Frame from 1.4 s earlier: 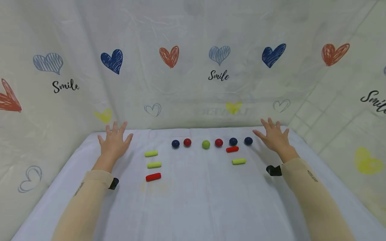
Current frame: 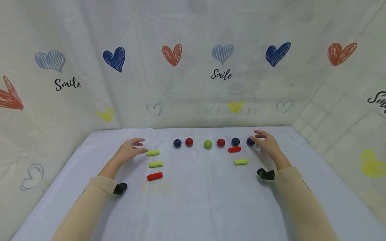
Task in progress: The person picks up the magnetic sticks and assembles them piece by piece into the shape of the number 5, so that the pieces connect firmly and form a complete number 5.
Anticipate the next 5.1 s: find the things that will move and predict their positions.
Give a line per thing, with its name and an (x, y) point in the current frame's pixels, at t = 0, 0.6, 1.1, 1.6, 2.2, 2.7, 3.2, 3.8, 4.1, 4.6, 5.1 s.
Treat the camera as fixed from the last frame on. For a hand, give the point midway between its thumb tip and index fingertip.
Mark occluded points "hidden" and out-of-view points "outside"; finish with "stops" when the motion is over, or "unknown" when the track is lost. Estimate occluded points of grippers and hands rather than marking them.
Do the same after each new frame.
yellow-green magnetic stick: (153, 153) (153, 153) (153, 153) (154, 152) (158, 148) (163, 150) (169, 149) (178, 148) (183, 150) (189, 148) (193, 149)
dark blue magnetic ball: (251, 141) (251, 141) (251, 141) (251, 141) (251, 138) (246, 137) (236, 138) (225, 143) (220, 145) (216, 149) (212, 150)
left hand: (150, 145) (157, 153) (157, 154) (157, 153) (162, 150) (167, 150) (173, 150) (183, 151) (188, 151) (194, 149) (198, 150)
right hand: (258, 134) (255, 139) (255, 140) (255, 140) (254, 138) (249, 137) (239, 139) (229, 143) (224, 145) (219, 149) (215, 151)

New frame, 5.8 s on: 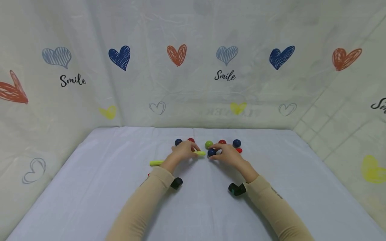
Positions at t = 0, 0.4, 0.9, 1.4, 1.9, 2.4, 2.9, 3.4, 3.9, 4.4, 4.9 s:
dark blue magnetic ball: (179, 142) (179, 142) (179, 142) (179, 142) (179, 142) (179, 142) (179, 142) (179, 142) (180, 142) (180, 145) (181, 150)
left hand: (203, 154) (204, 155) (205, 153) (198, 146) (188, 141) (183, 139) (184, 142) (185, 143) (186, 144) (187, 146) (188, 151)

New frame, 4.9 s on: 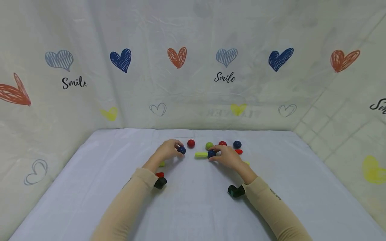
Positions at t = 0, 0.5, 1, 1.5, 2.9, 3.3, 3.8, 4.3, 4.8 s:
dark blue magnetic ball: (182, 151) (186, 154) stops
red magnetic stick: (159, 175) (159, 175) (159, 175) (159, 175) (159, 175) (159, 175) (159, 175) (160, 175) (169, 170)
left hand: (189, 152) (193, 156) (195, 157) (195, 157) (179, 156) (172, 168) (166, 178) (163, 179) (172, 173)

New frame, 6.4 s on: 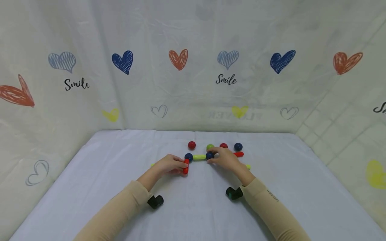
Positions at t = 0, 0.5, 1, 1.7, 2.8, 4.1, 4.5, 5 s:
dark blue magnetic ball: (238, 147) (238, 147) (238, 147) (238, 147) (238, 147) (236, 144) (234, 143) (224, 149)
right hand: (213, 158) (213, 157) (212, 157) (212, 157) (247, 144) (242, 145) (239, 145) (229, 151)

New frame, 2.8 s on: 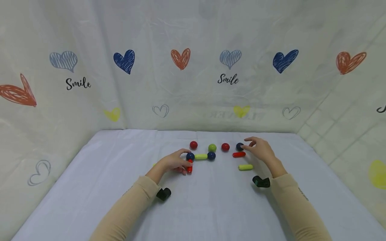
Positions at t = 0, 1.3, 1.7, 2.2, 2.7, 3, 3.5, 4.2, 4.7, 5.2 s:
dark blue magnetic ball: (240, 147) (238, 144) (236, 143) (226, 149) (216, 156) (208, 162) (196, 176) (191, 177) stops
right hand: (249, 144) (244, 145) (241, 145) (231, 151) (221, 159) (213, 165) (201, 178) (194, 179) stops

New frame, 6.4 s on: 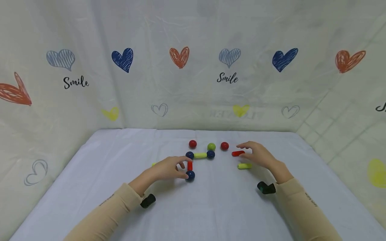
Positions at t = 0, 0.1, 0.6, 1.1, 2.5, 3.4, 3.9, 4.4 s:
red magnetic stick: (238, 153) (238, 153) (238, 153) (232, 152) (199, 175) stops
left hand: (196, 170) (197, 173) (198, 177) (194, 177) stops
right hand: (244, 152) (245, 153) (245, 155) (240, 154) (204, 177) (209, 169) (221, 149) (231, 144)

